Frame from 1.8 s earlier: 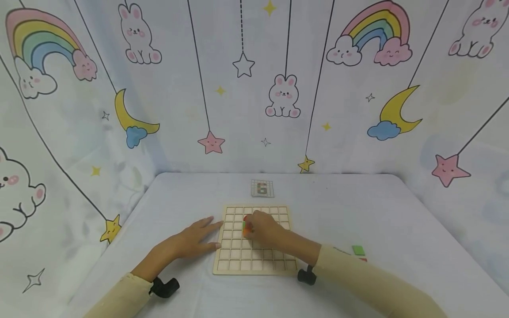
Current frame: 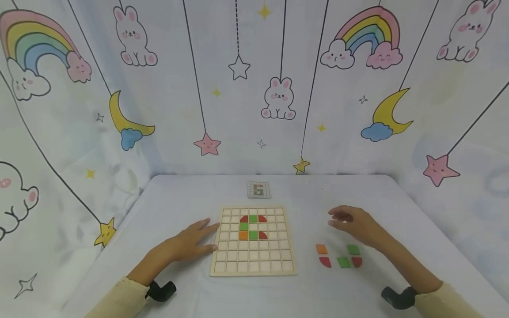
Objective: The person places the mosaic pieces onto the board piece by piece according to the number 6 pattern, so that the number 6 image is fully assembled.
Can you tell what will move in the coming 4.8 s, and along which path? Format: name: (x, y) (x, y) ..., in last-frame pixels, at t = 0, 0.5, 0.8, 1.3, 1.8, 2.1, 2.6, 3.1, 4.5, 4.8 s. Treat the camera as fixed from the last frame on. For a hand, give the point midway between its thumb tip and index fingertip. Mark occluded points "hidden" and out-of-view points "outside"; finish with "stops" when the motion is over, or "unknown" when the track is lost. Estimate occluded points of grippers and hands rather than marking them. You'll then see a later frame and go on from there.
green square tile: (354, 250) (354, 250) (354, 249) (355, 249) (353, 248) (353, 248) (353, 248) (349, 245) (265, 245) (264, 244)
right hand: (330, 222) (354, 245) (354, 250) (354, 251) (353, 249) (353, 249) (354, 250) (349, 247) (266, 250) (266, 250)

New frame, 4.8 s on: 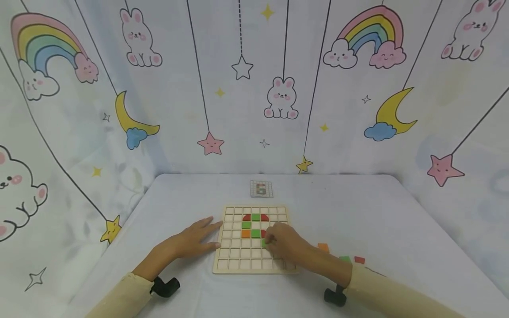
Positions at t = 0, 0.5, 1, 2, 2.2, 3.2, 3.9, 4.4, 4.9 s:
orange square tile: (324, 246) (324, 246) (324, 246) (324, 246) (323, 247) (308, 238) (261, 234) (247, 242) (245, 242)
right hand: (268, 248) (267, 248) (287, 233) (323, 245) (324, 247) (308, 239) (261, 237) (246, 246) (246, 247)

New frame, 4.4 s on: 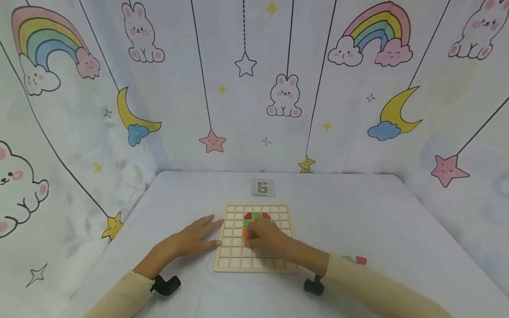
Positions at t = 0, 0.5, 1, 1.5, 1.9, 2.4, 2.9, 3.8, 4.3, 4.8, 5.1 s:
red quarter-circle tile: (362, 260) (362, 260) (362, 260) (362, 260) (362, 260) (361, 260) (355, 252) (278, 249) (268, 251) stops
right hand: (248, 244) (248, 245) (289, 234) (345, 238) (362, 262) (363, 265) (355, 257) (277, 254) (268, 255) (269, 255) (274, 251)

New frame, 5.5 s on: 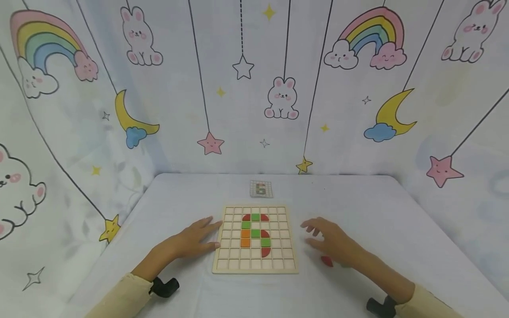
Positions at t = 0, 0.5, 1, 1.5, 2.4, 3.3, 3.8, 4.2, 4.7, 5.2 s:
green square tile: (346, 261) (346, 261) (345, 259) (346, 259) (318, 237) (259, 249) stops
right hand: (305, 236) (338, 249) (346, 262) (347, 261) (320, 240) (259, 254) (257, 257) (257, 259) (282, 245) (320, 249)

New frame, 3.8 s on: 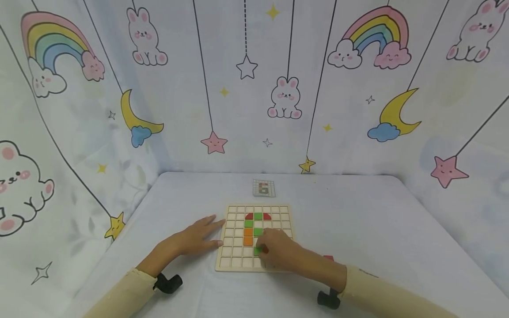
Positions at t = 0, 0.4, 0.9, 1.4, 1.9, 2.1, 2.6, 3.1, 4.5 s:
red quarter-circle tile: (328, 257) (328, 257) (328, 257) (328, 257) (329, 259) (329, 259) (329, 258) (326, 256) (251, 249)
right hand: (259, 256) (259, 257) (285, 243) (323, 248) (332, 265) (332, 265) (332, 264) (328, 261) (253, 252)

